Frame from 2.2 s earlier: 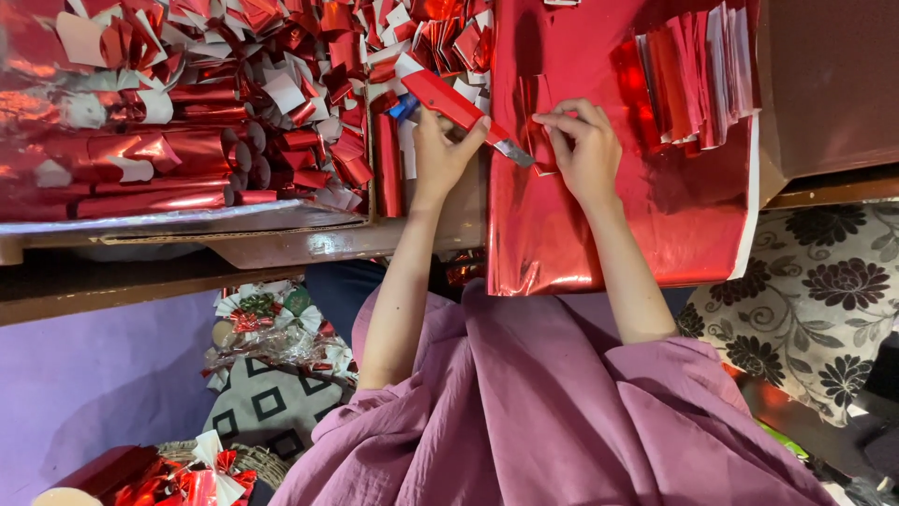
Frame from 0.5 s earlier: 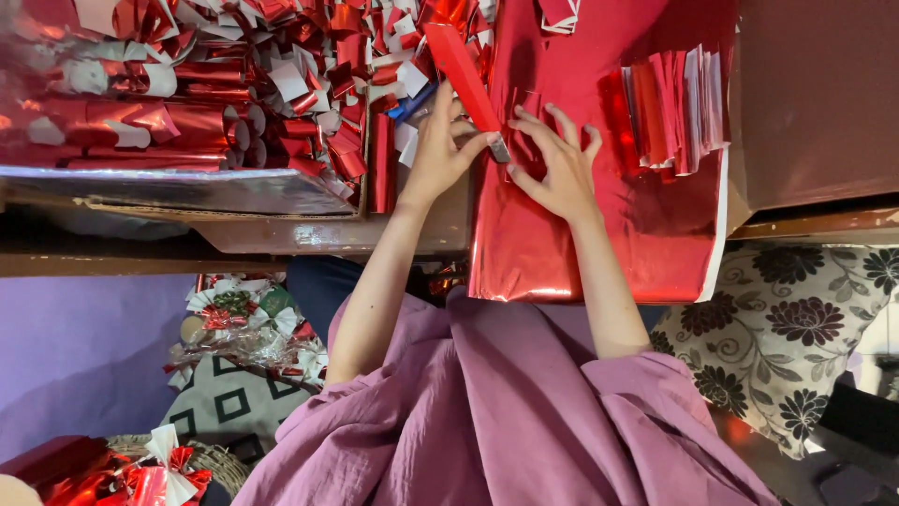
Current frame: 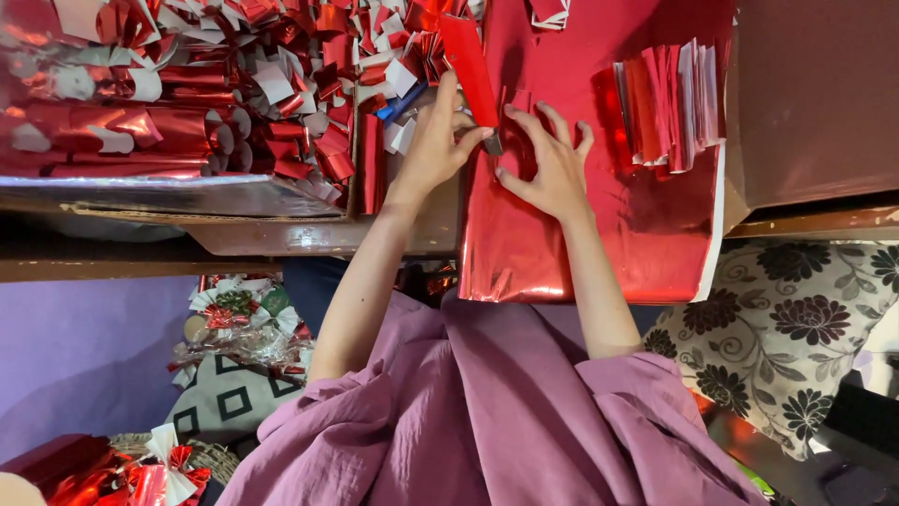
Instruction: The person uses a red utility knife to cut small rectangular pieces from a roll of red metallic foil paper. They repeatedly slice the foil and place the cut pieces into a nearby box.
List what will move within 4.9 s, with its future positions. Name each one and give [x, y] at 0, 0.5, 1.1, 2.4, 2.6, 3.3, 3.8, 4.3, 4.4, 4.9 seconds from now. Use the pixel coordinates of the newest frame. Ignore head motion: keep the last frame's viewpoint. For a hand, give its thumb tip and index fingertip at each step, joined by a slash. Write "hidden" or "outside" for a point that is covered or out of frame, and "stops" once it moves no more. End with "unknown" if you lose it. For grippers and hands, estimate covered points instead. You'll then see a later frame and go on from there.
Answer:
red utility knife: [471, 76] [470, 60] [476, 50] [409, 81] [418, 83] [424, 76] [422, 76] [426, 83] stops
left hand: [493, 130]/[470, 78] [497, 110]/[473, 56] [499, 90]/[473, 41] [441, 85]/[398, 55] [450, 95]/[412, 62] [466, 96]/[422, 57] [448, 82]/[429, 68] [454, 89]/[434, 76] stops
right hand: [498, 172]/[509, 114] [495, 168]/[517, 102] [493, 169]/[527, 97] [502, 151]/[524, 120] [503, 148]/[528, 120] [520, 137]/[531, 118] [525, 139]/[531, 116] [504, 132]/[523, 102] stops

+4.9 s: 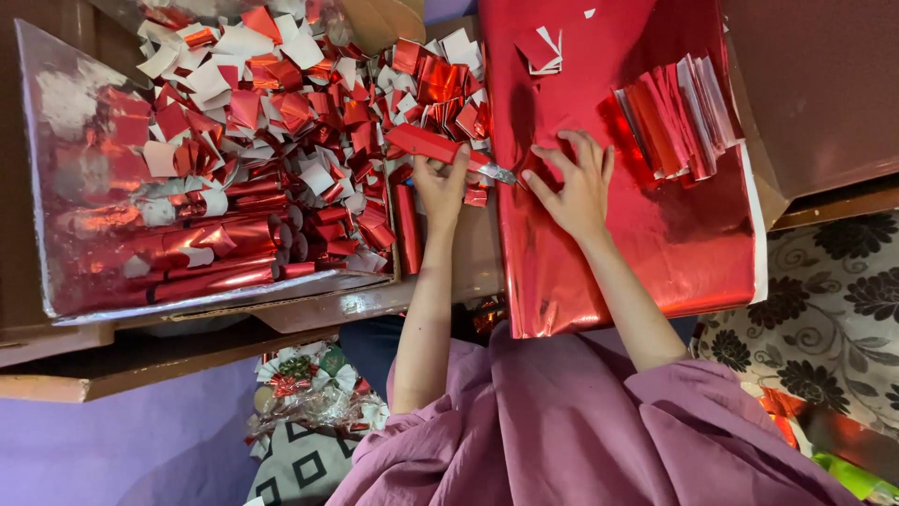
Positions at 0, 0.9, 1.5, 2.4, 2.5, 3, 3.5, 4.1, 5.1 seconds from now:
left hand: [469, 148]/[448, 147] [461, 145]/[442, 143] [470, 148]/[452, 144] [479, 151]/[455, 141] [470, 147]/[448, 140] [470, 144]/[448, 144] [474, 146]/[451, 146] [483, 155]/[458, 154] [447, 138]/[458, 159]
right hand: [527, 176]/[534, 151] [524, 177]/[533, 152] [530, 173]/[531, 157] [518, 181]/[538, 146] [517, 182]/[536, 147] [515, 187]/[528, 151] [515, 190]/[526, 149] stops

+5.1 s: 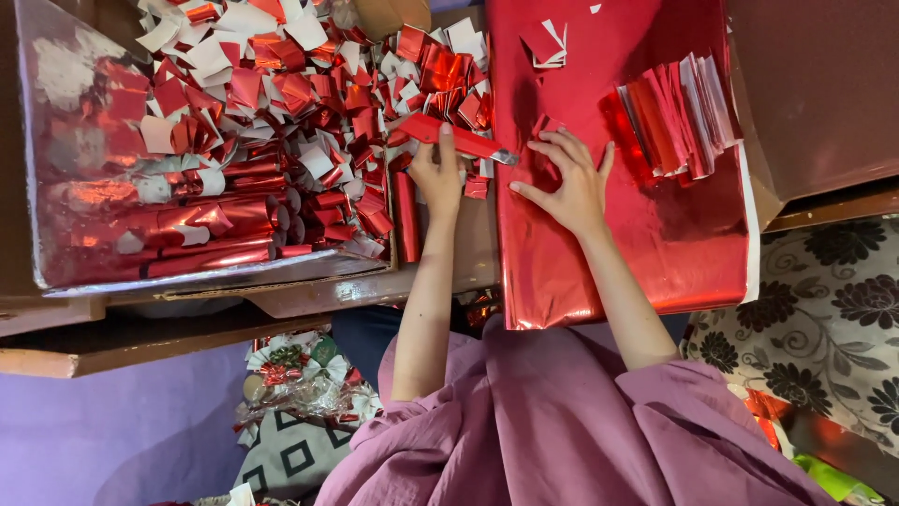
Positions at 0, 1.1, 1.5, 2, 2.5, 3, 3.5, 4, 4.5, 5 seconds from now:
left hand: [449, 126]/[459, 148] [455, 130]/[452, 145] [461, 129]/[455, 148] [467, 134]/[460, 152] [447, 121]/[446, 136] [437, 125]/[437, 137] [439, 127]/[437, 138] [454, 134]/[448, 146] stops

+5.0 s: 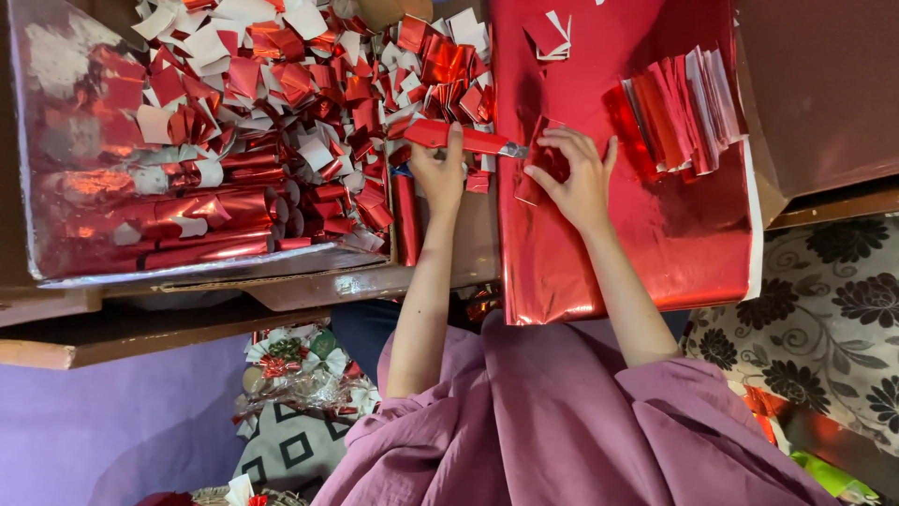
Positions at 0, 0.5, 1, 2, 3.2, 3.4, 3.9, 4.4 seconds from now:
left hand: [458, 128]/[447, 138] [460, 125]/[449, 137] [458, 125]/[448, 137] [449, 123]/[446, 136] [428, 127]/[428, 124] [422, 126]/[423, 124] [423, 127]/[427, 127] [432, 124]/[430, 121]

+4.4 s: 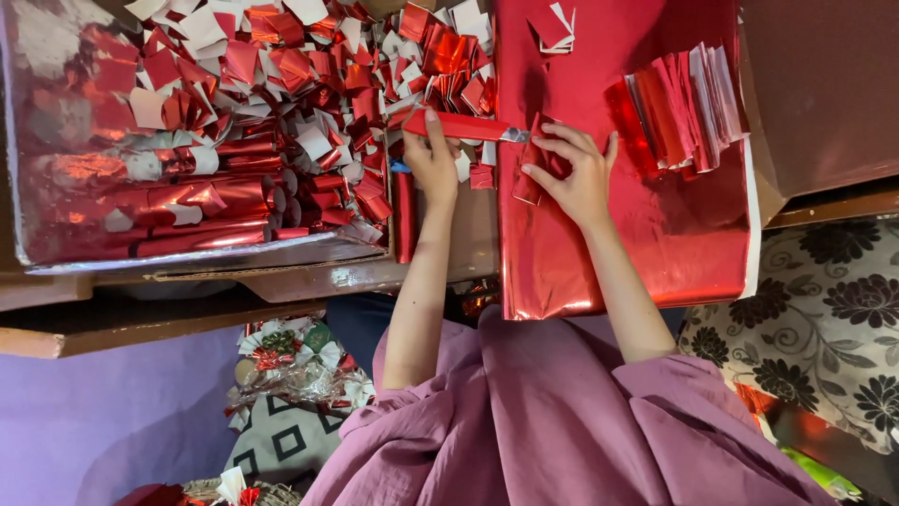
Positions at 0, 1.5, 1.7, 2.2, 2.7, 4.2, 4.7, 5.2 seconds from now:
left hand: [432, 115]/[430, 113] [445, 115]/[423, 111] [441, 113]/[419, 114] [446, 114]/[424, 113] stops

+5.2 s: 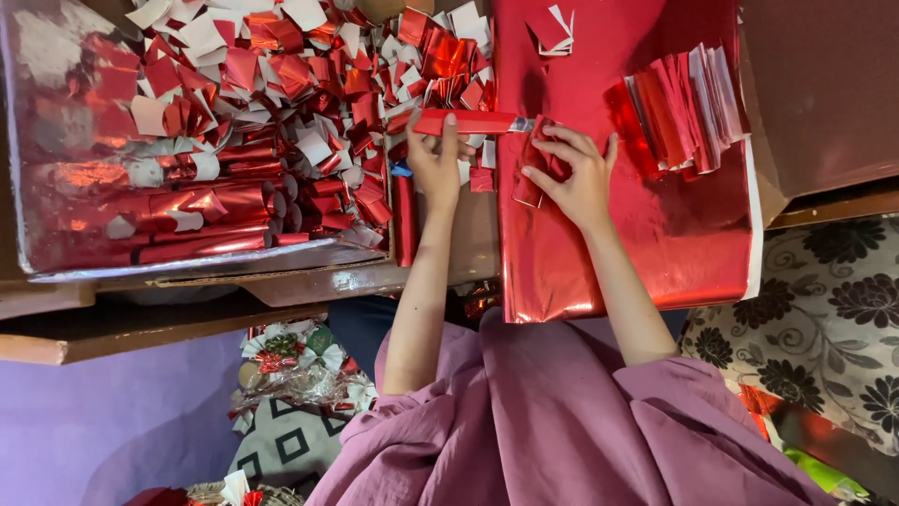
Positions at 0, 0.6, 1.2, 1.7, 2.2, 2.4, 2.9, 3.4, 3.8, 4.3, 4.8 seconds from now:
red foil strip with white back: [537, 162] [536, 161] [536, 162] [537, 160] [538, 161] [538, 162] [543, 142] [585, 130] [574, 129] [579, 131] [569, 132]
left hand: [452, 119]/[430, 113] [448, 118]/[428, 111] [443, 118]/[426, 114] [445, 119]/[429, 115] [443, 117]/[424, 113] [432, 118]/[417, 114] [433, 117]/[418, 114] [432, 118]/[418, 114] [432, 117]/[420, 115] [432, 118]/[420, 116] [418, 121]/[418, 118]
right hand: [526, 171]/[534, 145] [526, 171]/[533, 145] [524, 171]/[533, 145] [525, 171]/[533, 145] [527, 171]/[534, 145] [528, 169]/[534, 146] [522, 172]/[552, 129] [577, 139]/[633, 109] [570, 141]/[590, 143] [576, 144]/[576, 143] [557, 152]/[573, 141]

